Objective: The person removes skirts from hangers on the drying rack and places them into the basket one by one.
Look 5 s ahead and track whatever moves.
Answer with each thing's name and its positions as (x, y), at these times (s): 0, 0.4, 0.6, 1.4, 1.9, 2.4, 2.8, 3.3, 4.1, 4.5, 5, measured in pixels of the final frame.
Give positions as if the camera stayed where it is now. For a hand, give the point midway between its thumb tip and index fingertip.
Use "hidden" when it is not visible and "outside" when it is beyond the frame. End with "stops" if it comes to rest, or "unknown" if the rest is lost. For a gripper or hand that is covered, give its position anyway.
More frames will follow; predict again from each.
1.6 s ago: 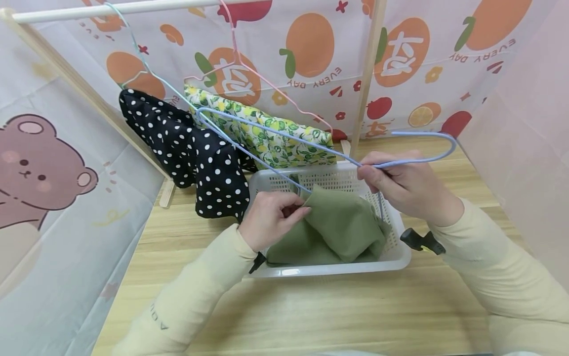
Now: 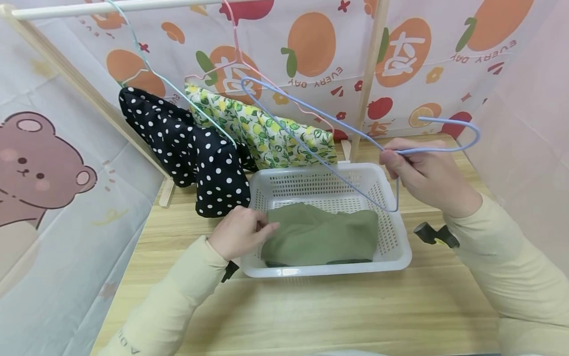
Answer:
blue wire hanger: (366, 146) (368, 149) (365, 155) (351, 181) (341, 191) (341, 189) (329, 178) (320, 171) (320, 169) (326, 169) (349, 148)
left hand: (258, 232) (256, 220) (249, 207) (237, 180) (258, 213) (253, 205) (240, 202) (229, 201) (229, 198) (230, 200) (236, 225)
right hand: (369, 162) (368, 166) (365, 171) (345, 184) (339, 194) (336, 192) (355, 189) (384, 189) (385, 200) (394, 193) (420, 178)

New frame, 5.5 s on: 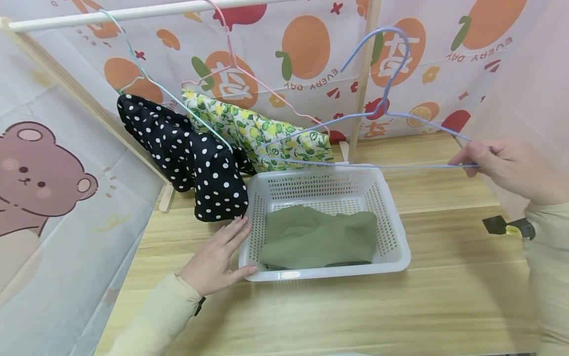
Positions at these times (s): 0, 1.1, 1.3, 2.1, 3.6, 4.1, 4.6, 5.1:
blue wire hanger: (373, 119) (378, 78) (367, 66) (362, 42) (349, 58) stops
right hand: (449, 156) (435, 132) (423, 122) (410, 100) (395, 85) (340, 98) (293, 114) (275, 120)

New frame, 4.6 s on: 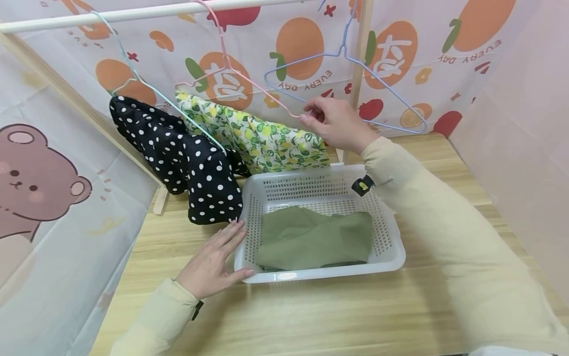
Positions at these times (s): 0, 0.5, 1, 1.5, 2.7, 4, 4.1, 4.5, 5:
pink wire hanger: (229, 73) (229, 73) (229, 74) (229, 74) (276, 70) (297, 66) (297, 66) (297, 66) hidden
lemon print skirt: (261, 140) (261, 140) (261, 140) (261, 141) (283, 135) (296, 135) (296, 134) (295, 134) hidden
right hand: (287, 116) (269, 121) (267, 117) (267, 117) (312, 110) (322, 100) (318, 97) (303, 81) unknown

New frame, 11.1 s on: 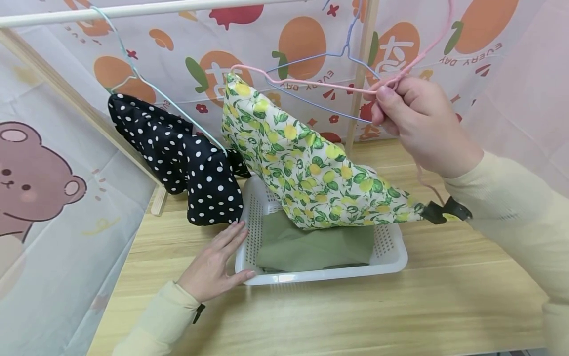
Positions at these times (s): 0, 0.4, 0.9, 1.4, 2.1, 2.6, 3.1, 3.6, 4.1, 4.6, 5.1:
pink wire hanger: (373, 95) (375, 95) (387, 106) (395, 109) (392, 111) (395, 110) (388, 112) (387, 112) (385, 113) (386, 113) (384, 108)
lemon print skirt: (307, 173) (308, 168) (314, 170) (317, 173) (311, 170) (316, 170) (318, 175) (320, 176) stops
right hand: (358, 95) (359, 99) (373, 109) (382, 112) (380, 112) (380, 112) (374, 115) (372, 115) (372, 114) (371, 114) (370, 109)

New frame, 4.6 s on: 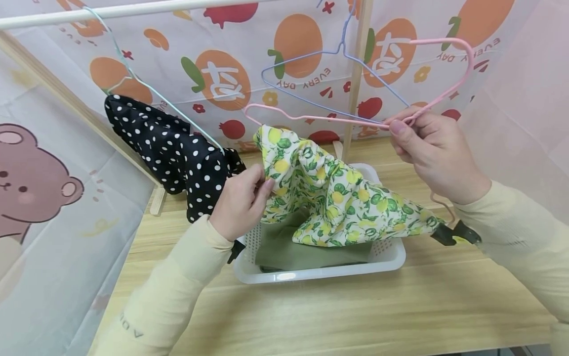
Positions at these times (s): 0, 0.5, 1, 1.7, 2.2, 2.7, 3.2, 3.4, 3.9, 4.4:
pink wire hanger: (389, 127) (386, 123) (376, 124) (370, 127) (365, 130) (364, 128) (359, 129) (362, 126) (373, 117) (375, 109)
lemon print skirt: (331, 194) (329, 192) (329, 195) (327, 192) (322, 192) (320, 192) (318, 193) (318, 192) (320, 191) (325, 190)
left hand: (257, 184) (253, 202) (258, 222) (254, 211) (243, 161) (246, 171) (245, 185) (246, 190) (239, 203) (245, 205)
right hand: (373, 129) (372, 124) (363, 125) (356, 129) (353, 131) (351, 129) (346, 130) (348, 127) (358, 117) (362, 109)

